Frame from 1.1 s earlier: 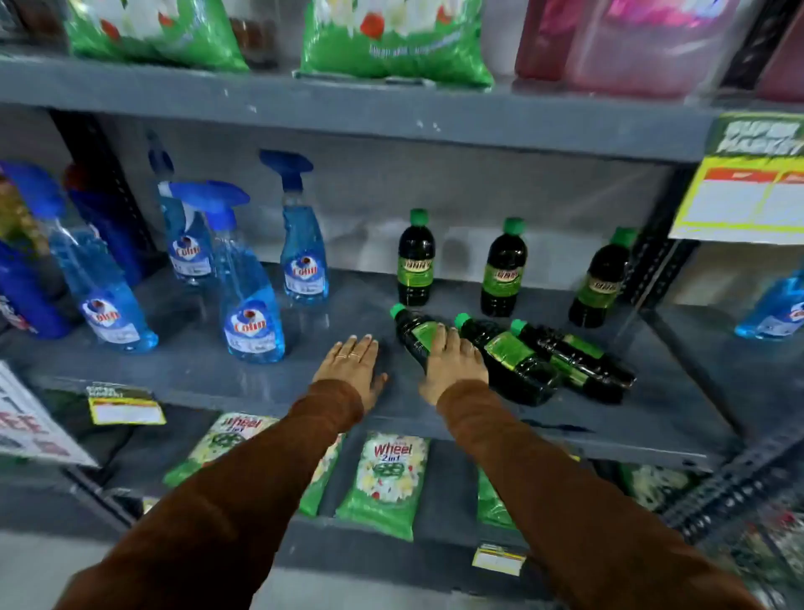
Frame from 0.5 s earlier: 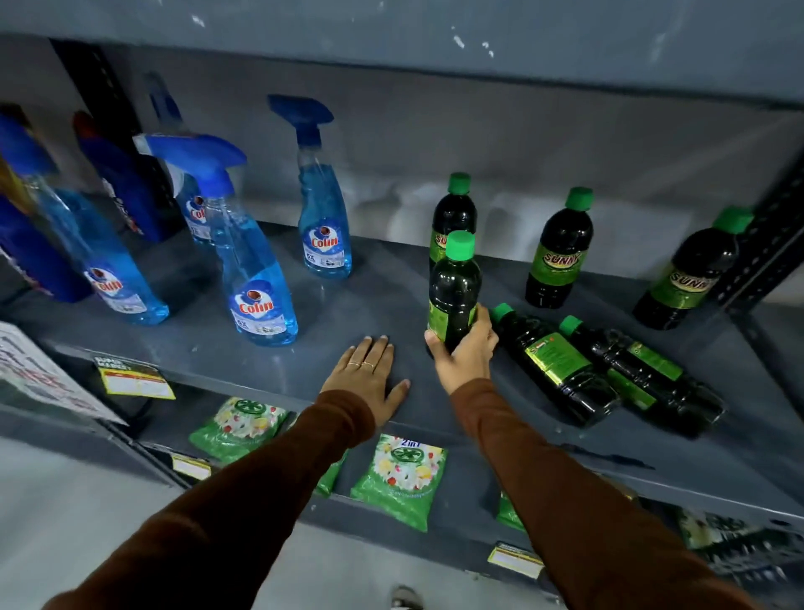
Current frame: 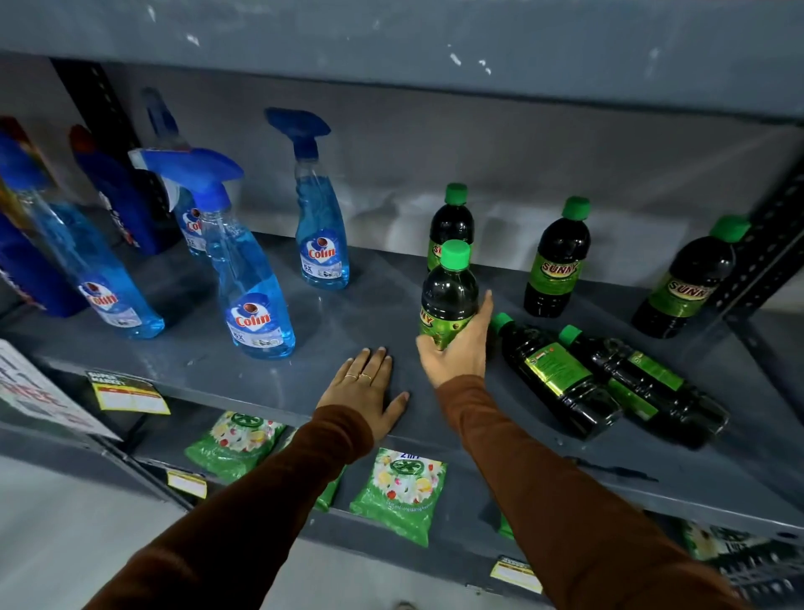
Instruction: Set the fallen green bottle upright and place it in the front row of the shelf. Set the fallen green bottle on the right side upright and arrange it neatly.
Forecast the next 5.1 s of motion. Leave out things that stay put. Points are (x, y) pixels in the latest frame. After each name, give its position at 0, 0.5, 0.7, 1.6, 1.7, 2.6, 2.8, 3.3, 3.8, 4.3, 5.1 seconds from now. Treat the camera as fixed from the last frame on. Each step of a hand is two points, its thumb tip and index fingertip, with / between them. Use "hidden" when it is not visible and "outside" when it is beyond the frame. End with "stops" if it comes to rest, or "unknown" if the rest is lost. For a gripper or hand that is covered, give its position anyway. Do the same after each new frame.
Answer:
dark Sunny bottle with green cap: (448, 302) (443, 303) (441, 309) (418, 367) stops
dark Sunny bottle with green cap: (558, 374) (558, 374) (558, 374) (558, 374) (558, 374) (549, 341) (547, 344) (544, 337) (564, 377) (567, 386) (567, 386)
dark Sunny bottle with green cap: (647, 386) (647, 386) (647, 386) (647, 386) (647, 386) (647, 386) (647, 386) (647, 386) (647, 386) (647, 386) (678, 361)
left hand: (407, 393)/(389, 345) (408, 392)/(389, 345) (410, 409)/(390, 367) (401, 454)/(384, 374) (406, 459)/(383, 374) (416, 455)/(376, 369) (415, 456)/(374, 372) (415, 458)/(373, 368) (413, 444)/(377, 371) stops
right hand: (413, 334)/(480, 298) (413, 351)/(458, 307) (415, 356)/(445, 326) (441, 421)/(487, 352) (506, 404)/(546, 343) (506, 372)/(583, 348) (502, 365)/(595, 347) (499, 379)/(551, 349) (528, 431)/(560, 388) (566, 445)/(609, 373) (635, 363)/(698, 358)

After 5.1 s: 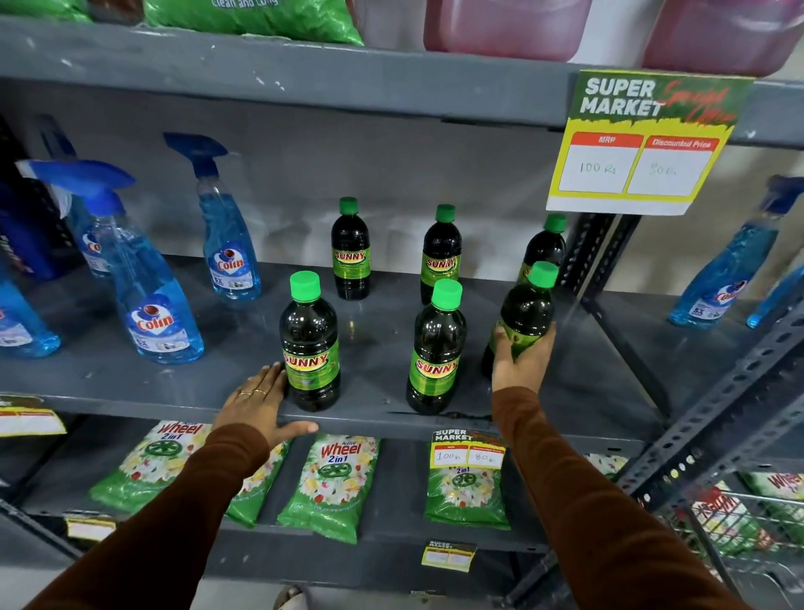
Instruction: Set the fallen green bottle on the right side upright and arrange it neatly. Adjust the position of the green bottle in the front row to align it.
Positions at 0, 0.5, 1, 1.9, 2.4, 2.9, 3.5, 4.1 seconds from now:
dark Sunny bottle with green cap: (523, 322) (520, 324) (527, 330) (564, 359) stops
left hand: (319, 419)/(286, 360) (322, 424)/(284, 360) (321, 422)/(284, 360) (296, 368)/(276, 370) (235, 363)/(289, 366) (260, 386)/(280, 386) (390, 354)/(425, 365) (448, 394)/(449, 377)
right hand: (491, 327)/(540, 320) (482, 342)/(559, 334) (492, 361)/(533, 348) (459, 407)/(519, 376) (313, 371)/(331, 362) (374, 389)/(358, 398) (486, 369)/(457, 373) (545, 390)/(510, 400)

